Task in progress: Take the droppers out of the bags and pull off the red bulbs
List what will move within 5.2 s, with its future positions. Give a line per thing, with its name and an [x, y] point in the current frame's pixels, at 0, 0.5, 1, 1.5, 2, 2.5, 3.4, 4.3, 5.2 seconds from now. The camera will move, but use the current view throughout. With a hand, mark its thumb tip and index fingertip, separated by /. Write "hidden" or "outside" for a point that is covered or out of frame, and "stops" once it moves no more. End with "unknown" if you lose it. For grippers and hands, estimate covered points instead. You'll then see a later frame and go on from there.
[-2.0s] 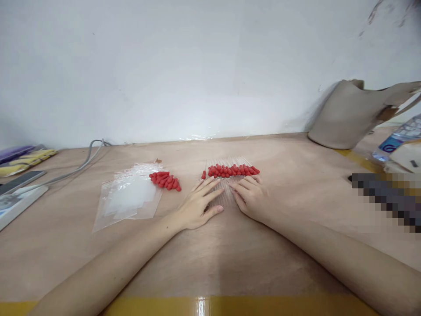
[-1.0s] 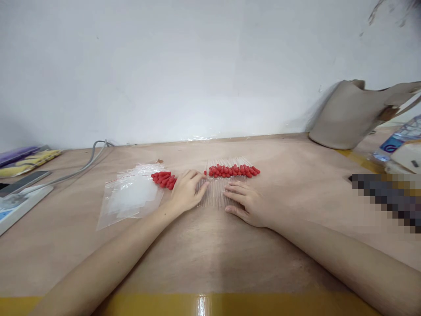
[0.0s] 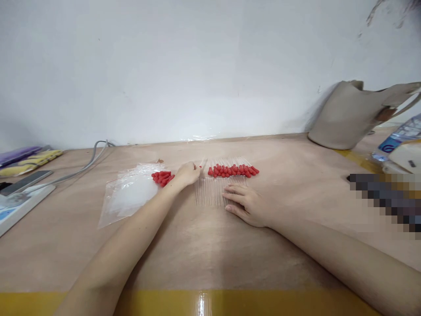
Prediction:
red rubber bulb: [201, 167] [204, 175] [213, 199] [215, 203] [215, 206] [215, 209] [162, 160] hidden hidden
clear glass dropper tube: [205, 162] [215, 170] [224, 200] [223, 202] [222, 204] [222, 209] [240, 182] [240, 181] hidden
left hand: [200, 168]/[197, 174] [202, 180]/[202, 181] [208, 204]/[208, 204] [218, 205]/[221, 197] [219, 210]/[222, 203] [216, 212]/[219, 207] [165, 158]/[165, 162] [181, 163]/[176, 164] [202, 168]/[198, 171]
right hand: [229, 208]/[222, 197] [234, 195]/[234, 172] [227, 204]/[221, 193] [227, 205]/[220, 198] [226, 209]/[221, 205] [228, 212]/[223, 207] [245, 189]/[239, 183] [248, 186]/[243, 185] [233, 196]/[236, 188]

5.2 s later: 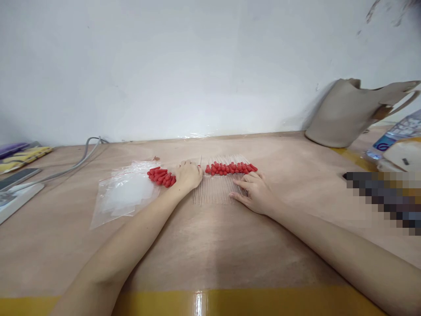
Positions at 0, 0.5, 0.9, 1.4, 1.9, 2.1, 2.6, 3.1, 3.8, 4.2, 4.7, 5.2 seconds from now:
red rubber bulb: [199, 167] [203, 185] [208, 195] [215, 201] [215, 204] [215, 205] [214, 208] [214, 211] [151, 154] [146, 156] [154, 163] [151, 168]
clear glass dropper tube: [201, 160] [220, 176] [222, 195] [223, 200] [221, 203] [221, 204] [221, 207] [222, 209] [248, 177] [247, 177] [247, 180] [248, 184]
left hand: [199, 166]/[195, 169] [200, 188]/[196, 191] [205, 199]/[204, 199] [218, 208]/[223, 193] [219, 207]/[222, 199] [218, 207]/[221, 201] [216, 210]/[219, 205] [216, 212]/[219, 208] [159, 159]/[159, 153] [146, 159]/[144, 159] [154, 164]/[149, 166] [150, 166]/[147, 169]
right hand: [231, 194]/[234, 186] [242, 182]/[244, 165] [230, 204]/[224, 190] [228, 203]/[222, 197] [225, 206]/[219, 199] [227, 208]/[220, 202] [229, 211]/[223, 206] [235, 214]/[224, 210] [256, 182]/[253, 181] [255, 183]/[251, 182] [254, 187]/[247, 184] [254, 187]/[249, 185]

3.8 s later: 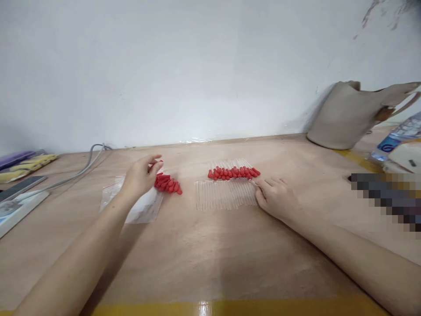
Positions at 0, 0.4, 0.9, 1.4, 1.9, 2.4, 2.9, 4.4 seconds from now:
red rubber bulb: [155, 161] [150, 162] [158, 169] [155, 174] hidden hidden hidden hidden
clear glass dropper tube: hidden hidden hidden hidden hidden hidden [214, 168] [226, 210]
left hand: [162, 164]/[162, 159] [149, 165]/[147, 165] [157, 170]/[152, 172] [153, 171]/[150, 174] [159, 164]/[156, 165] [217, 174]/[207, 177] [202, 185]/[199, 185] [221, 215]/[225, 208]
right hand: [260, 187]/[257, 185] [259, 187]/[255, 186] [258, 191]/[251, 188] [258, 191]/[253, 189] [256, 188]/[252, 189] [260, 177]/[254, 179] [256, 181]/[253, 173] [230, 215]/[224, 209]

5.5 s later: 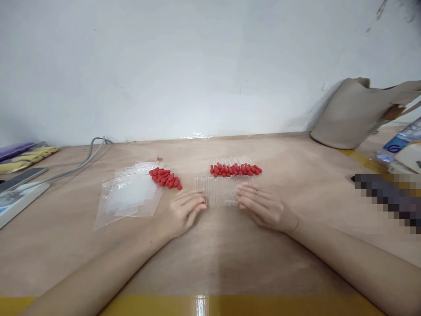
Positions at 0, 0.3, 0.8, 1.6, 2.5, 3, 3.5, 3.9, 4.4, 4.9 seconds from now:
red rubber bulb: [203, 203] [165, 162] [164, 171] hidden hidden hidden hidden hidden hidden hidden
clear glass dropper tube: [232, 203] [237, 179] [234, 181] hidden hidden hidden hidden hidden hidden hidden
red rubber bulb: hidden [212, 171] [212, 171] [212, 171] [216, 166] [208, 188] [214, 205] [219, 207] [219, 210] [219, 213]
clear glass dropper tube: hidden hidden hidden hidden hidden [226, 179] [227, 205] [226, 206] [226, 209] [227, 212]
left hand: [205, 206]/[209, 205] [166, 166]/[169, 164] [171, 173]/[167, 173] [216, 212]/[224, 193] [225, 164]/[216, 168] [205, 190]/[202, 189] [211, 208]/[205, 205] [221, 212]/[224, 202] [221, 213]/[227, 206] [221, 216]/[224, 210]
right hand: [243, 207]/[236, 202] [245, 186]/[239, 179] [241, 186]/[237, 185] [226, 206]/[233, 195] [236, 206]/[238, 207] [242, 195]/[241, 174] [232, 208]/[226, 198] [232, 210]/[224, 201] [230, 212]/[222, 205] [234, 215]/[228, 210]

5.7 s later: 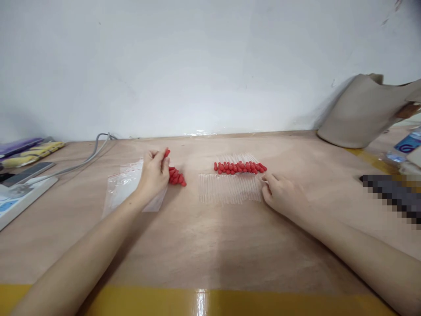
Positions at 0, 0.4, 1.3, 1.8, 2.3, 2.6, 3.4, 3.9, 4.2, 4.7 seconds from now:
red rubber bulb: [167, 152] [159, 156] [159, 165] hidden hidden hidden hidden hidden hidden hidden
red rubber bulb: [216, 167] [216, 167] [216, 167] [217, 165] [213, 172] [215, 195] [225, 201] [224, 205] [223, 207] [222, 211]
clear glass dropper tube: hidden hidden hidden hidden [222, 159] [232, 188] [231, 202] [230, 204] [231, 207] [231, 210]
left hand: [169, 159]/[171, 150] [158, 158]/[153, 155] [167, 158]/[166, 158] [228, 168]/[217, 169] [213, 171]/[209, 172] [209, 199]/[209, 196] [224, 205]/[232, 198] [226, 208]/[231, 202] [225, 210]/[231, 205] [222, 212]/[228, 209]
right hand: [267, 184]/[264, 180] [263, 186]/[259, 187] [257, 187]/[252, 184] [253, 191]/[248, 190] [254, 189]/[248, 183] [244, 200]/[238, 180] [234, 203]/[228, 199] [233, 206]/[228, 204] [234, 210]/[231, 210] [239, 213]/[233, 209]

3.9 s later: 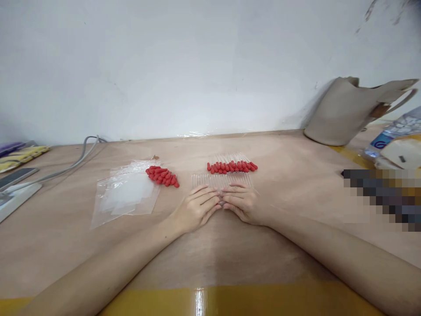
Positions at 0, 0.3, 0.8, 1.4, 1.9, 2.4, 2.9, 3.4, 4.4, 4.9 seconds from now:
red rubber bulb: [216, 204] [216, 207] [215, 210] [186, 175] [146, 163] hidden hidden hidden hidden hidden
clear glass dropper tube: [222, 203] [223, 206] [223, 209] [235, 176] [239, 179] hidden hidden hidden hidden hidden
left hand: [218, 207]/[223, 201] [218, 210]/[223, 204] [215, 212]/[220, 208] [184, 177]/[189, 171] [156, 162]/[154, 157] [153, 158]/[150, 161] [218, 206]/[221, 185] [215, 203]/[220, 186] [208, 164]/[205, 171] [201, 173]/[199, 173]
right hand: [226, 205]/[220, 204] [226, 209]/[223, 209] [231, 212]/[225, 207] [244, 182]/[239, 176] [244, 183]/[240, 182] [235, 196]/[234, 185] [235, 203]/[231, 183] [236, 202]/[231, 183] [251, 181]/[249, 174] [258, 169]/[256, 165]

